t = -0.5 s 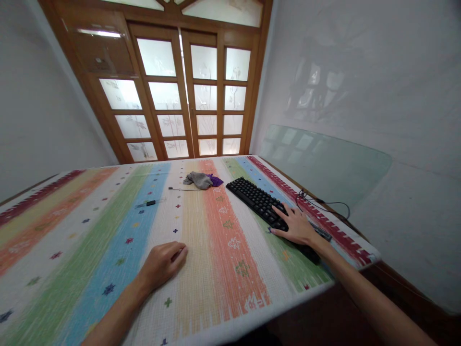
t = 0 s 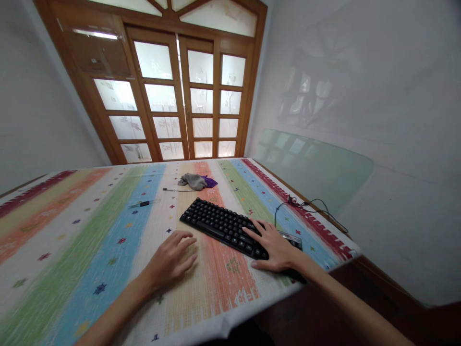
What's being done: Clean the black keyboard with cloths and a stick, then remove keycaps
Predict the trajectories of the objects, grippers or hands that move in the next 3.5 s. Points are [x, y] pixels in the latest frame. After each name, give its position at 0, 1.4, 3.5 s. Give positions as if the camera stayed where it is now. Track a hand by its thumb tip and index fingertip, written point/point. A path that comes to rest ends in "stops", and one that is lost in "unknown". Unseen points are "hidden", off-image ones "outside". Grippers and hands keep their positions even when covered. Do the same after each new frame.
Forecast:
black wired keyboard: [229, 230] [174, 283] [110, 232]
left hand: [192, 254]/[198, 244] [182, 322]/[190, 251] [142, 227]/[121, 212]

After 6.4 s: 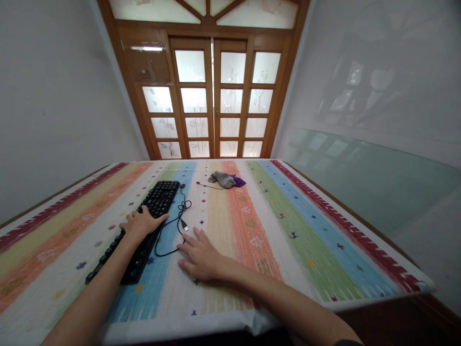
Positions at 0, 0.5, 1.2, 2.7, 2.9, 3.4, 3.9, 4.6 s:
left hand: [167, 211]/[142, 208] [181, 215]/[174, 205] [170, 223]/[174, 218] [216, 230]/[220, 224] [216, 230]/[220, 224] [217, 227]/[220, 218] stops
right hand: [179, 266]/[177, 249] [195, 274]/[190, 259] [267, 340]/[251, 286] [259, 221]/[247, 218] [243, 217]/[238, 214] [240, 221]/[234, 218] [240, 223]/[234, 218] [243, 224]/[236, 219]

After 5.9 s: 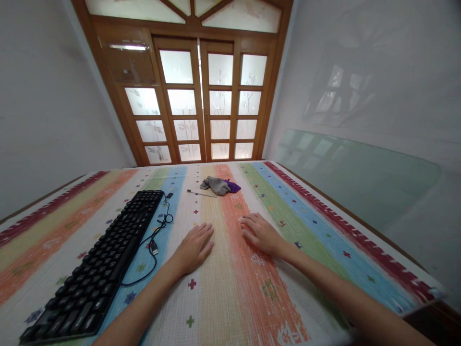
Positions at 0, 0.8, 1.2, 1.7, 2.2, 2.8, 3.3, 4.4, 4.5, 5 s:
right hand: [245, 230]/[240, 227] [237, 239]/[229, 228] [236, 240]/[229, 228] [236, 240]/[229, 227] [235, 240]/[229, 227] [237, 240]/[230, 228] stops

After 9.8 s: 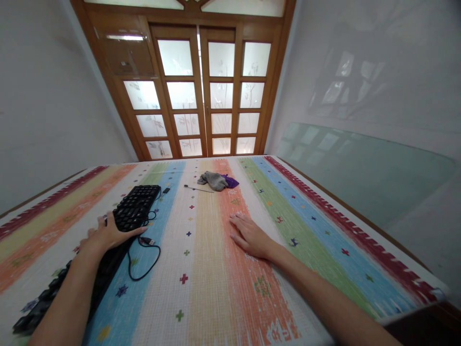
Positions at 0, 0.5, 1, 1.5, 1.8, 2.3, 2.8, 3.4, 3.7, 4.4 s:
black wired keyboard: [107, 244] [106, 243] [108, 235] [107, 240] [107, 242] [108, 239] [109, 236] [111, 238] [113, 236] [110, 225]

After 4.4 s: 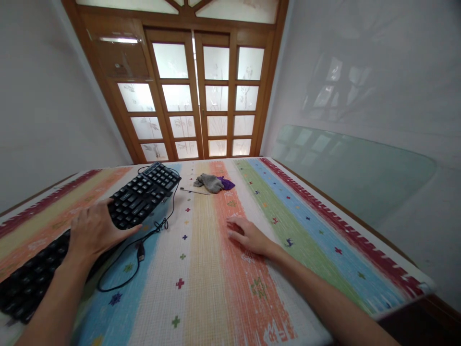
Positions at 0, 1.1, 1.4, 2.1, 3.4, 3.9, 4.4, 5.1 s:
black wired keyboard: [102, 231] [165, 221] [157, 223] [166, 224] [188, 227] [189, 224] [196, 217] [192, 215]
left hand: [142, 223]/[111, 202] [168, 233]/[171, 209] [167, 233]/[173, 212] [174, 235]/[179, 213] [121, 204]/[117, 195] unknown
right hand: [230, 233]/[225, 224] [245, 213]/[243, 216] [252, 203]/[249, 205] [251, 206]/[260, 214] [260, 203]/[249, 217] [264, 202]/[253, 214] [280, 193]/[263, 200] [279, 191]/[260, 198]

